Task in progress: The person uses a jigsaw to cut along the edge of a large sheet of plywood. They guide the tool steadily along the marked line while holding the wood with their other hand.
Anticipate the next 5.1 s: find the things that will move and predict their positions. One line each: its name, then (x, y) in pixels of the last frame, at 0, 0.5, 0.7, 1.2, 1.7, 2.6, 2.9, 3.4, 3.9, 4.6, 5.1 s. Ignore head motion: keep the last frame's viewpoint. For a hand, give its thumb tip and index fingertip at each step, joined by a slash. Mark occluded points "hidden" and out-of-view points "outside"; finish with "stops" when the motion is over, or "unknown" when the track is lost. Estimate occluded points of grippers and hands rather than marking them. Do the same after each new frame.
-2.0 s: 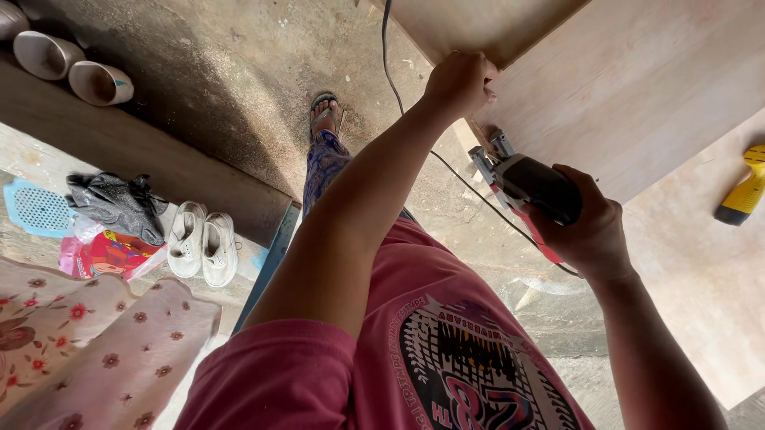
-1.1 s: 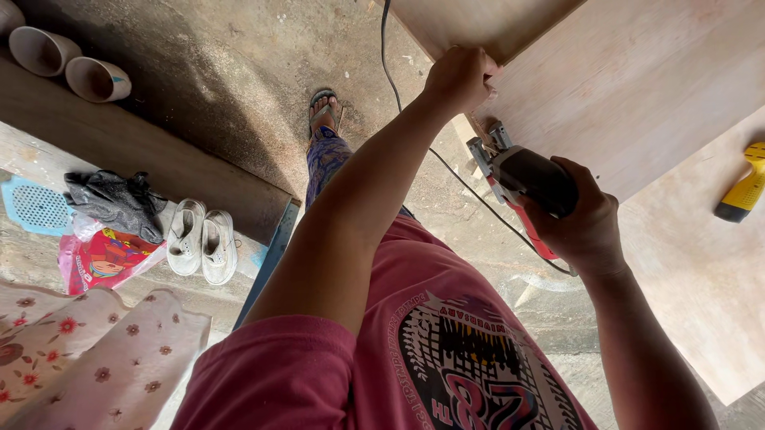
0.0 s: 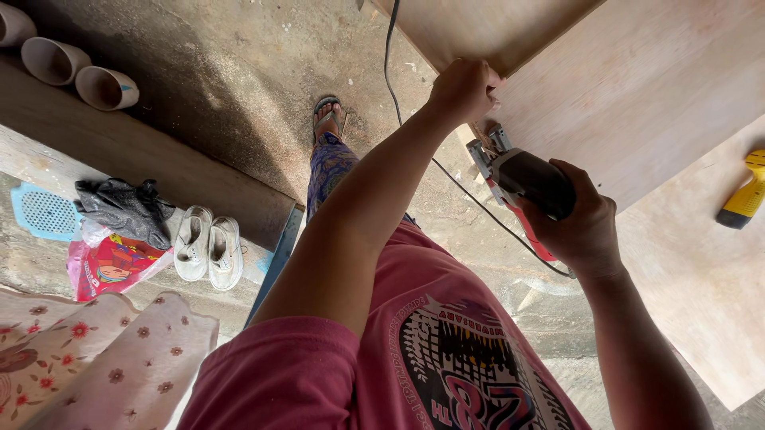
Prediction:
red and black jigsaw: (522, 185) (522, 181) (522, 179) (519, 175) (519, 172) (514, 163) (515, 169) (512, 164) (513, 161) (513, 157) (510, 154)
right hand: (522, 200)/(553, 165) (517, 198)/(552, 160) (520, 194)/(552, 158) (516, 193)/(549, 156) (513, 189)/(547, 152) (508, 181)/(544, 145) (511, 185)/(548, 150) (508, 181)/(544, 147) (510, 177)/(545, 144) (511, 173)/(542, 139) (508, 170)/(542, 135)

